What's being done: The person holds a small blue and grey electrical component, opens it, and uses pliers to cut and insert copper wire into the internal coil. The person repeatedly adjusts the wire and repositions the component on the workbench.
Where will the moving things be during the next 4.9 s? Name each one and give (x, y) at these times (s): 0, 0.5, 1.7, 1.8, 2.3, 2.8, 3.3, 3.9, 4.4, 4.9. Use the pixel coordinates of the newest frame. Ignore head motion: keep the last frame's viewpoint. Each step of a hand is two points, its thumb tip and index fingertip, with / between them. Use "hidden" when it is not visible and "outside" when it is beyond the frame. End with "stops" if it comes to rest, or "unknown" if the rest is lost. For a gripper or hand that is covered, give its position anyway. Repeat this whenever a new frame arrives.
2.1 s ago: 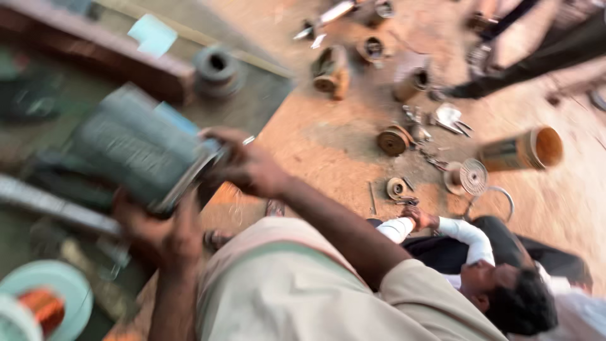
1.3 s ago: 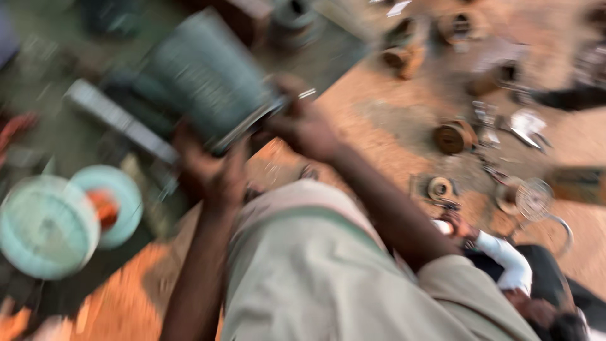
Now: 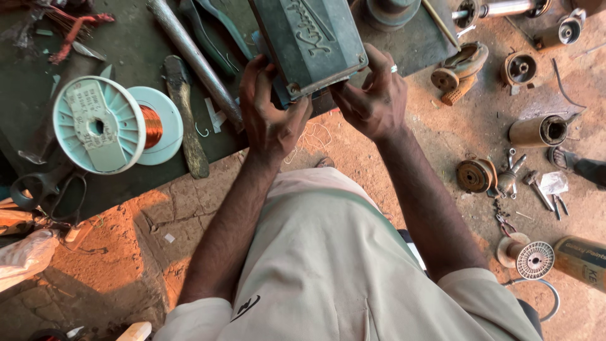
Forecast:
blue and grey motor housing: (308, 43) (305, 27) (323, 70) (317, 61) (323, 35) (292, 39) (284, 34) (269, 60) (269, 70) (276, 72)
left hand: (308, 92)/(310, 83) (302, 95)/(301, 85) (321, 124)/(340, 6) (330, 110)/outside (369, 25)/outside outside (239, 56)/outside (249, 139)/(248, 130) (268, 117)/(268, 100) (273, 105)/(277, 92)
right hand: (331, 81)/(335, 77) (335, 93)/(327, 84) (405, 151)/(410, 141) (403, 152)/(409, 142) (354, 143)/(367, 103) (329, 108)/(333, 41) (338, 95)/(330, 50) (287, 113)/(295, 103) (286, 109)/(292, 99) (293, 105)/(297, 95)

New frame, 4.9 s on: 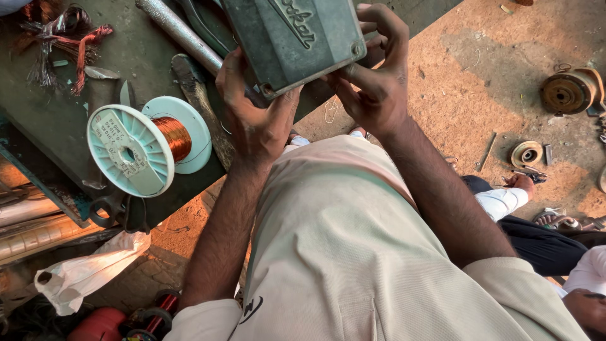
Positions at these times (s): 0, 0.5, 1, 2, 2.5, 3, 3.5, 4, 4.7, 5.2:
blue and grey motor housing: (295, 40) (296, 40) (296, 41) (290, 33) (298, 38) (297, 54) (293, 56) (295, 56) (293, 52) (292, 43)
left hand: (300, 81)/(300, 67) (290, 77)/(294, 64) (296, 76)/(295, 66) (344, 163)/(275, 103) (345, 152)/(279, 98) (300, 130)/(269, 104) (271, 101)/(288, 80) (281, 88)/(283, 66) (286, 97)/(290, 78) (342, 144)/(272, 95)
right hand: (323, 75)/(325, 62) (327, 67)/(332, 58) (327, 69)/(328, 65) outside (364, 1)/outside unknown

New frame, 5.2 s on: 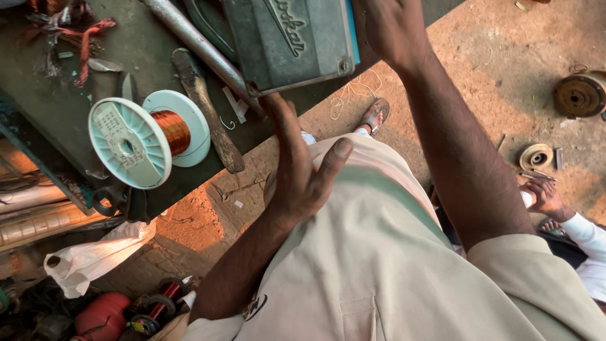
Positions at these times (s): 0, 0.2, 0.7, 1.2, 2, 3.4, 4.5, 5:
blue and grey motor housing: (292, 40) (292, 39) (277, 53) (242, 47) (220, 65) (268, 26) (310, 16) (310, 16)
green-handled pliers: (206, 23) (206, 23) (206, 23) (206, 23) (206, 23) (206, 23) (206, 23) outside
left hand: (339, 145)/(271, 93) (318, 136)/(270, 91) (212, 45)/outside (154, 31)/outside (179, 24)/(180, 15) outside (267, 190)/(263, 175) (137, 181)/(132, 162)

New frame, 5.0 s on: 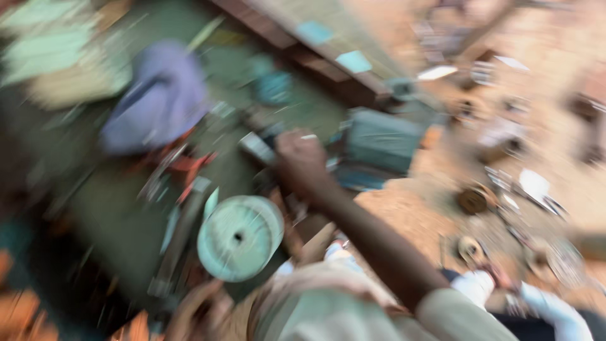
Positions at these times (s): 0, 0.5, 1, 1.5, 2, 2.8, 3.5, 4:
green-handled pliers: (267, 131) (265, 130) (260, 140) (443, 253) (451, 264) stops
short piece of copper wire: hidden hidden hidden hidden (391, 185) (387, 187) (378, 189) (376, 190)
left hand: (217, 286)/(213, 269) (207, 263)/(205, 245) (224, 251)/(221, 231) (369, 219)/(379, 195) (395, 210)/(415, 184) (392, 224)/(418, 192) (383, 233)/(420, 197) (375, 230)/(411, 195)
right hand: (282, 157)/(284, 146) (279, 158)/(289, 126) (266, 162)/(266, 149) (429, 277)/(414, 264) (449, 297)/(432, 289) (452, 302)/(422, 287) (450, 303)/(423, 288) (451, 307)/(417, 277)

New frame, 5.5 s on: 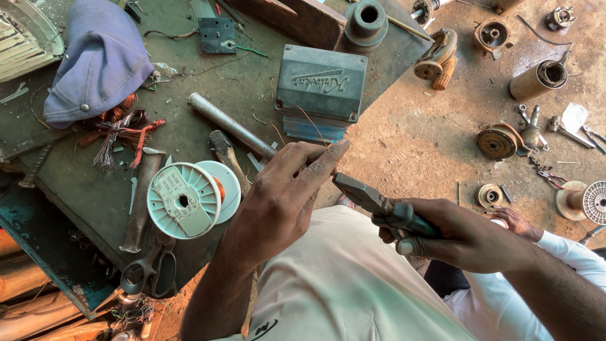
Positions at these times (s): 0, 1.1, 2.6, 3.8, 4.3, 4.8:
green-handled pliers: (386, 208) (386, 209) (396, 207) (382, 234) (381, 228) (392, 204)
short piece of copper wire: (322, 138) (320, 138) hidden (327, 228) (320, 225) (323, 212)
left hand: (316, 183)/(343, 140) (319, 183)/(341, 141) (302, 262)/(273, 247) (346, 281)/(295, 174) (320, 288)/(287, 143) (293, 289)/(296, 137)
right hand: (400, 250)/(375, 220) (398, 251)/(386, 234) (411, 247)/(389, 223) (402, 272)/(386, 259) (388, 262)/(370, 205) (395, 236)/(380, 175)

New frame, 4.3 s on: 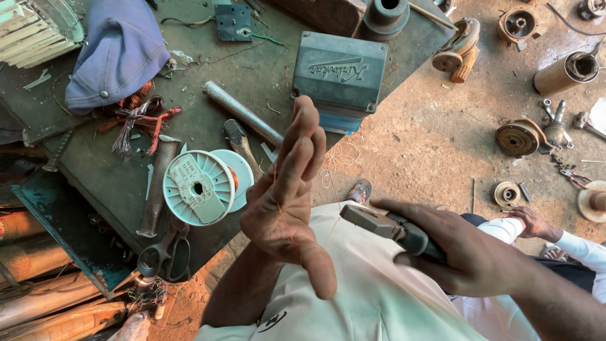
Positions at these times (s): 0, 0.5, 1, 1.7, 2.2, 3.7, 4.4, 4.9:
green-handled pliers: (396, 230) (409, 205) (415, 214) (398, 215) (376, 223) (386, 221) (388, 233) (367, 227)
short piece of copper wire: (333, 227) (337, 213) (341, 199) (302, 201) (266, 222) (284, 204) (302, 204) (304, 214)
left hand: (331, 294)/(301, 138) (303, 293)/(311, 131) (370, 303)/(395, 182) (316, 336)/(337, 163) (266, 317)/(308, 172) (329, 328)/(323, 189) (355, 308)/(355, 202) (348, 300)/(285, 175)
right hand: (403, 266)/(385, 205) (411, 239)/(397, 174) (434, 242)/(409, 180) (435, 238)/(394, 169) (398, 245)/(369, 177) (415, 239)/(385, 179) (411, 254)/(379, 200) (391, 244)/(358, 191)

